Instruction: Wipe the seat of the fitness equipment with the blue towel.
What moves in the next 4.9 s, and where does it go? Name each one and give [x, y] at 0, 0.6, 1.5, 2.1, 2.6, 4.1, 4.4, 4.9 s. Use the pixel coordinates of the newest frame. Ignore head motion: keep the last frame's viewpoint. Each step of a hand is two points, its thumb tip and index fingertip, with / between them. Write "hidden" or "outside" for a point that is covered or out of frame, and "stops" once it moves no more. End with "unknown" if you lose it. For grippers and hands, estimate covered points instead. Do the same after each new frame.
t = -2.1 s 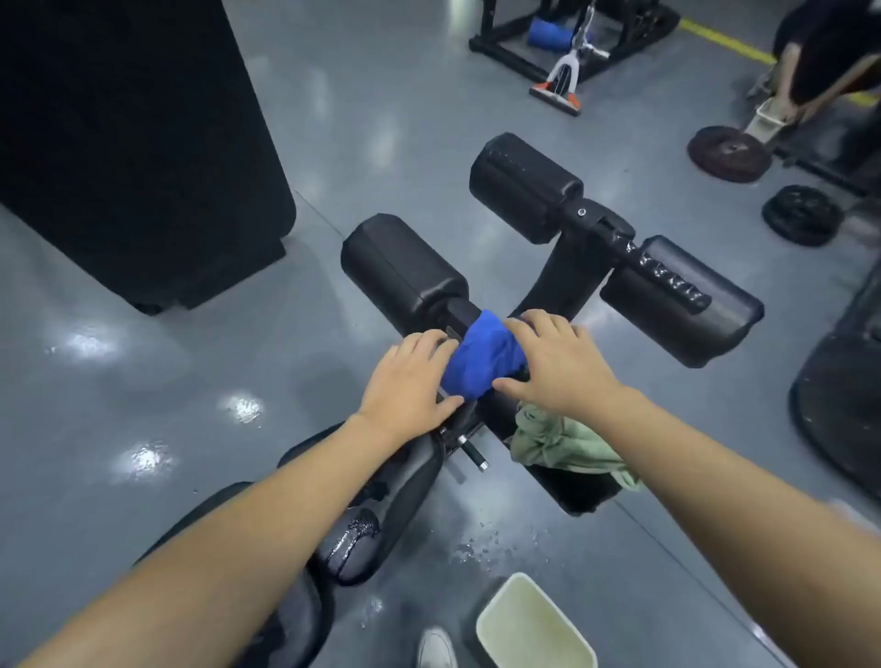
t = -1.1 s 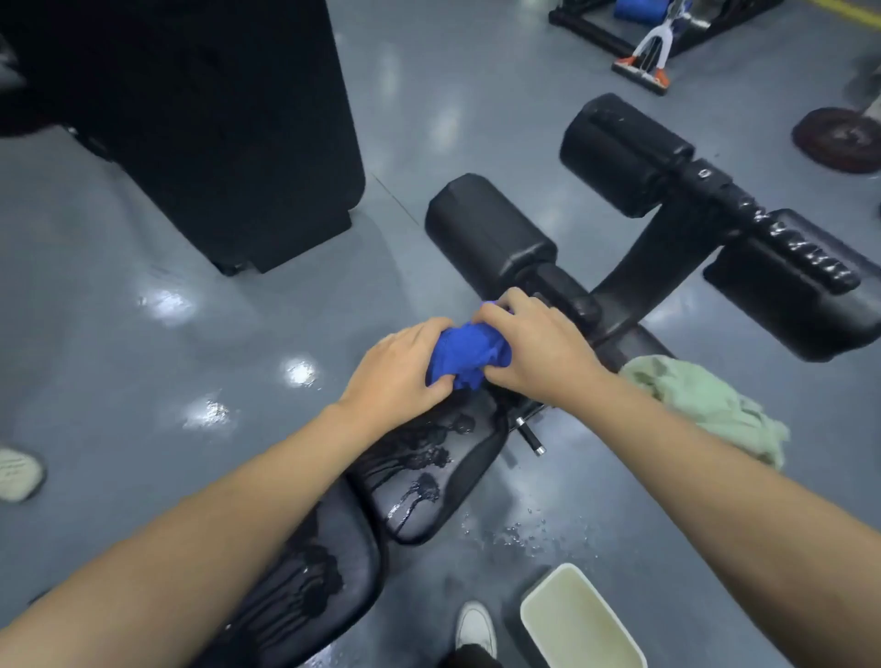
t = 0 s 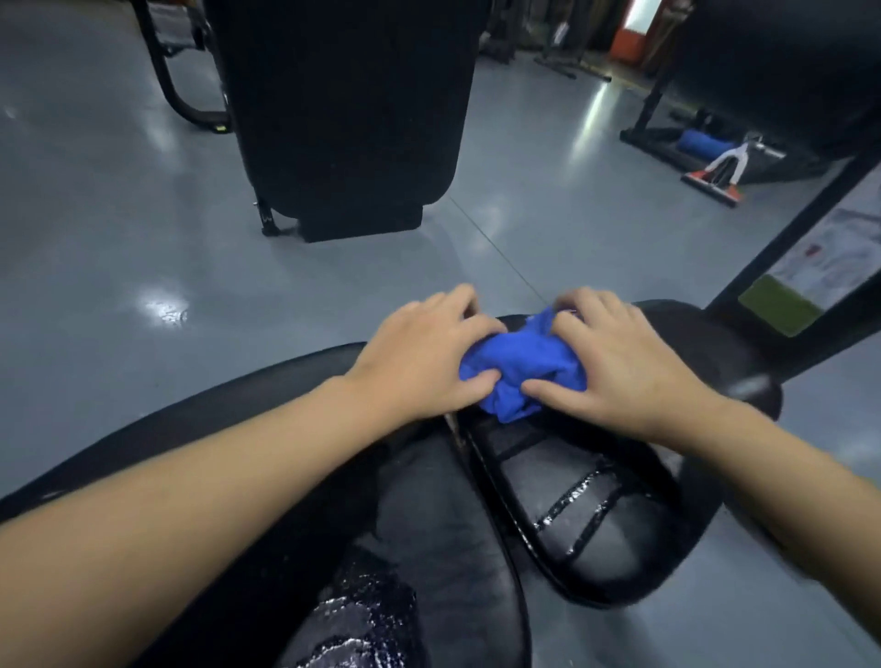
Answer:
blue towel: [523, 365] [505, 390] [493, 388] [514, 360] [527, 370] [611, 349] [601, 418] [642, 359]
left hand: [494, 369]/[498, 332] [428, 419]/[420, 374] [365, 421]/[355, 346] [350, 413]/[342, 361] [362, 415]/[344, 362] [420, 451]/[399, 384] [440, 461]/[419, 390] [451, 463]/[438, 398]
right hand: [527, 383]/[561, 348] [522, 403]/[489, 343] [502, 404]/[457, 357] [500, 386]/[469, 353] [491, 399]/[460, 366] [571, 351]/[549, 321] [556, 451]/[520, 412] [601, 341]/[577, 316]

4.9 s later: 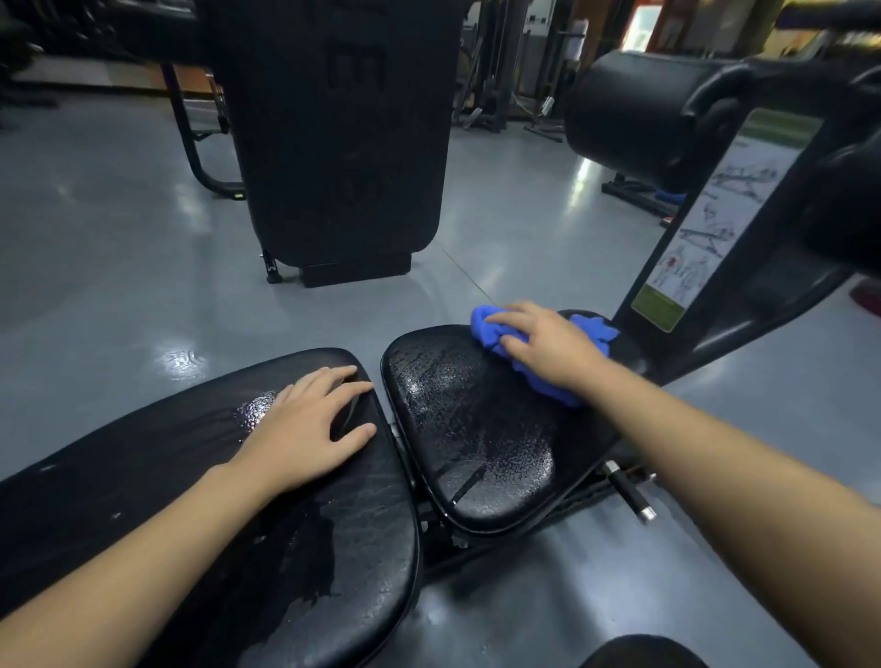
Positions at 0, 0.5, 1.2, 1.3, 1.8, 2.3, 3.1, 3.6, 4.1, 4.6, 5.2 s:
blue towel: [540, 351] [493, 419] [542, 371] [535, 396] [550, 438] [566, 445] [593, 384] [588, 365] [578, 355] [542, 345] [440, 356]
left hand: [370, 426]/[371, 384] [375, 428]/[378, 392] [387, 431]/[394, 395] [388, 433]/[393, 396] [386, 434]/[393, 398] [387, 434]/[395, 399] [388, 433]/[397, 398] [388, 432]/[396, 399] [386, 434]/[395, 399] [385, 433]/[390, 396] [385, 434]/[388, 397]
right hand: [505, 337]/[488, 319] [460, 453]/[433, 427] [504, 383]/[486, 360] [496, 416]/[474, 390] [522, 435]/[501, 408] [537, 448]/[512, 415] [544, 363]/[534, 333] [546, 316]/[543, 294] [534, 336]/[544, 283] [504, 321]/[511, 309] [401, 336]/[407, 329]

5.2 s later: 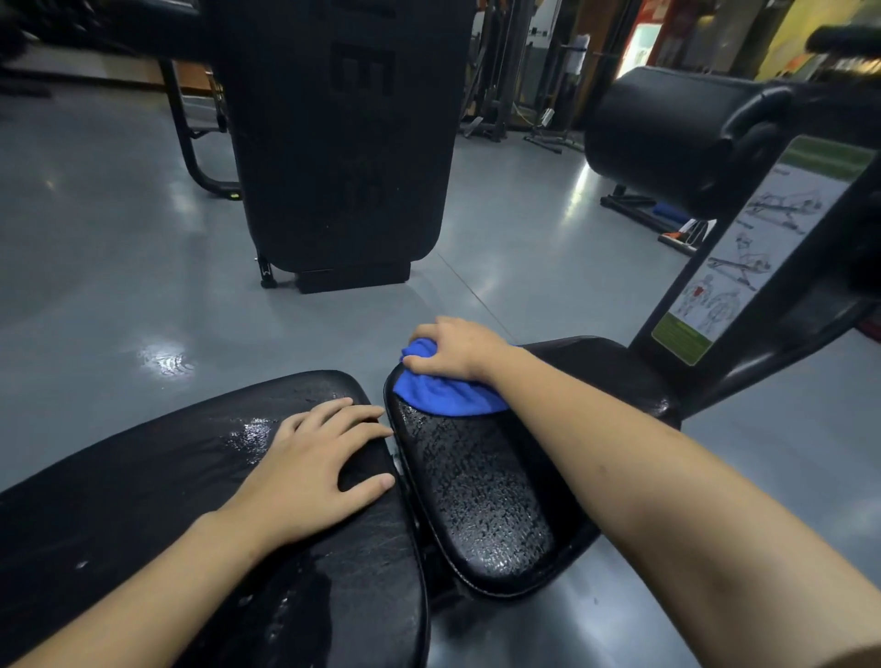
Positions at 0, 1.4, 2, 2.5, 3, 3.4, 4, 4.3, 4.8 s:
blue towel: [446, 383] [433, 417] [450, 478] [459, 500] [434, 442] [471, 517] [544, 496] [556, 482] [488, 526]
left hand: [389, 477]/[392, 430] [377, 479]/[355, 417] [371, 484]/[354, 420] [369, 486]/[354, 421] [367, 486]/[355, 420] [363, 493]/[353, 424] [368, 495]/[365, 435] stops
right hand: [406, 360]/[411, 351] [369, 413]/[363, 388] [415, 515]/[400, 477] [409, 504]/[399, 445] [392, 448]/[392, 418] [435, 582]/[426, 495] [566, 583]/[537, 469] [575, 588]/[538, 450] [538, 610]/[479, 494]

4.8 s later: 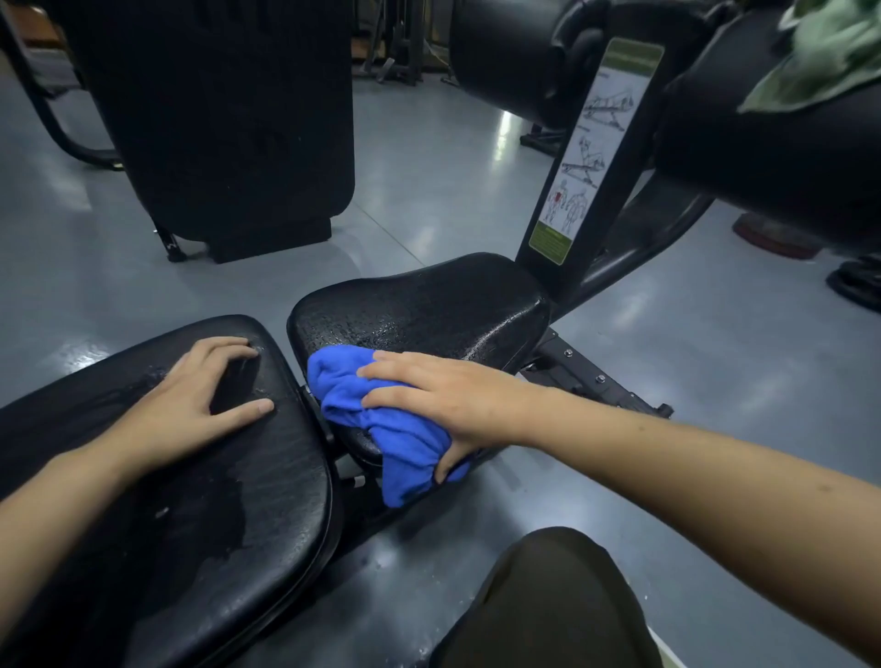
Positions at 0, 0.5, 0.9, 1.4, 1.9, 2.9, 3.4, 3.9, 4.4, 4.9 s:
blue towel: [385, 417] [479, 335] [506, 308] [488, 328] [515, 301] [490, 294] [380, 335] [259, 360] [208, 356] [216, 401]
left hand: [264, 407]/[263, 358] [267, 406]/[266, 359] [262, 405]/[264, 355] [262, 404]/[264, 355] [264, 403]/[261, 353] [266, 404]/[257, 350] [205, 437]/[204, 378] [56, 493]/[70, 430] [39, 495]/[49, 438] [69, 487]/[83, 431]
right hand: [435, 475]/[374, 392] [519, 391]/[461, 308] [543, 365]/[489, 280] [516, 378]/[477, 297] [481, 298]/[507, 246] [462, 291]/[485, 248] [351, 344]/[360, 294] [226, 341]/[227, 325] [162, 353]/[185, 318] [192, 444]/[195, 396]

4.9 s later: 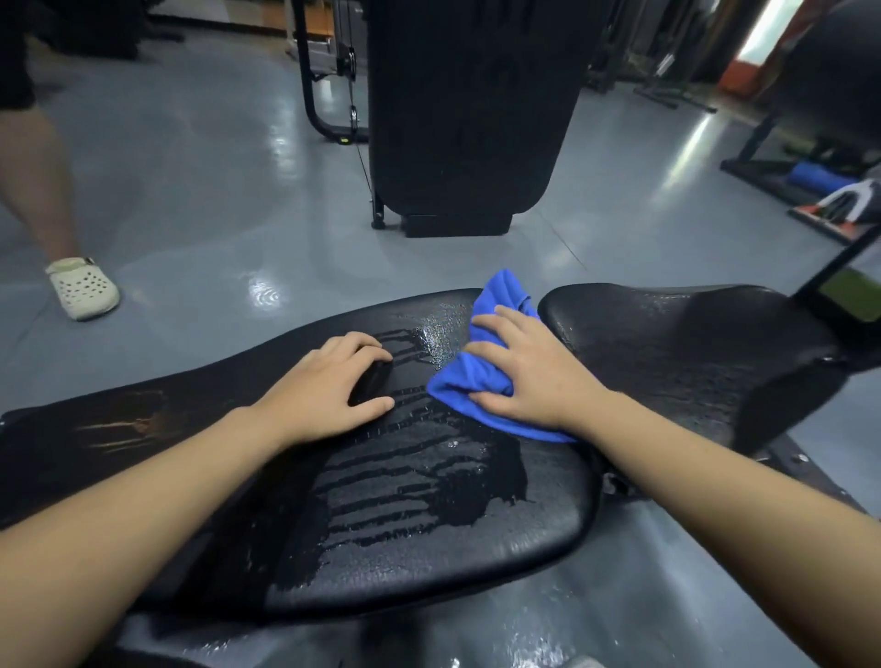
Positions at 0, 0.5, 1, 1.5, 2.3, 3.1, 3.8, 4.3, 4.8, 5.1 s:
blue towel: [496, 365] [500, 430] [504, 427] [483, 444] [421, 495] [394, 485] [409, 409] [399, 359] [346, 459] [351, 404]
left hand: [391, 400]/[390, 358] [350, 421]/[354, 376] [347, 427]/[349, 380] [341, 433]/[355, 378] [333, 427]/[350, 379] [319, 438]/[337, 386] [300, 439]/[316, 391] [287, 436]/[299, 388] [277, 433]/[286, 386] [270, 433]/[280, 381]
right hand: [475, 396]/[474, 355] [482, 464]/[466, 410] [484, 460]/[472, 402] [464, 478]/[450, 428] [408, 537]/[394, 480] [366, 529]/[347, 473] [370, 452]/[364, 391] [375, 380]/[382, 334] [323, 508]/[315, 423] [341, 434]/[336, 374]

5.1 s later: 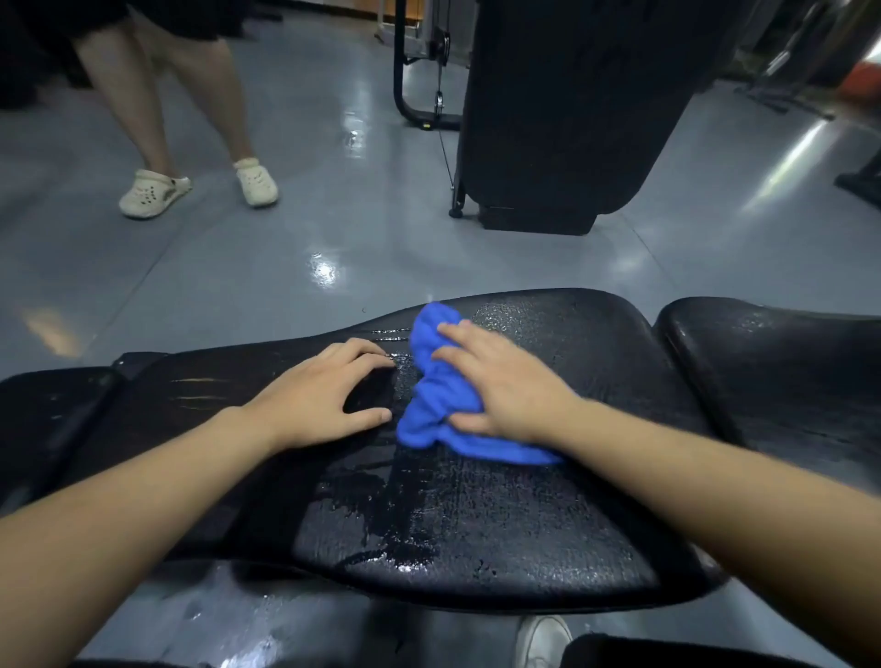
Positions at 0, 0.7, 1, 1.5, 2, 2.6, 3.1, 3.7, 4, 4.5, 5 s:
blue towel: [461, 393] [421, 481] [416, 439] [424, 346] [380, 491] [395, 349] [336, 501] [365, 361] [277, 518] [352, 358] [268, 485]
left hand: [389, 411]/[394, 361] [342, 452]/[346, 394] [330, 469]/[336, 404] [314, 462]/[329, 405] [291, 478]/[306, 414] [272, 479]/[291, 420] [264, 484]/[281, 422] [206, 503]/[226, 443] [199, 506]/[219, 441] [190, 512]/[207, 446] [172, 512]/[189, 444]
right hand: [451, 422]/[445, 360] [397, 534]/[387, 448] [407, 476]/[395, 413] [412, 369]/[416, 329] [353, 537]/[353, 465] [369, 361]/[384, 330] [314, 546]/[306, 467] [345, 378]/[365, 338] [241, 587]/[245, 492] [333, 365]/[353, 328] [237, 533]/[254, 459]

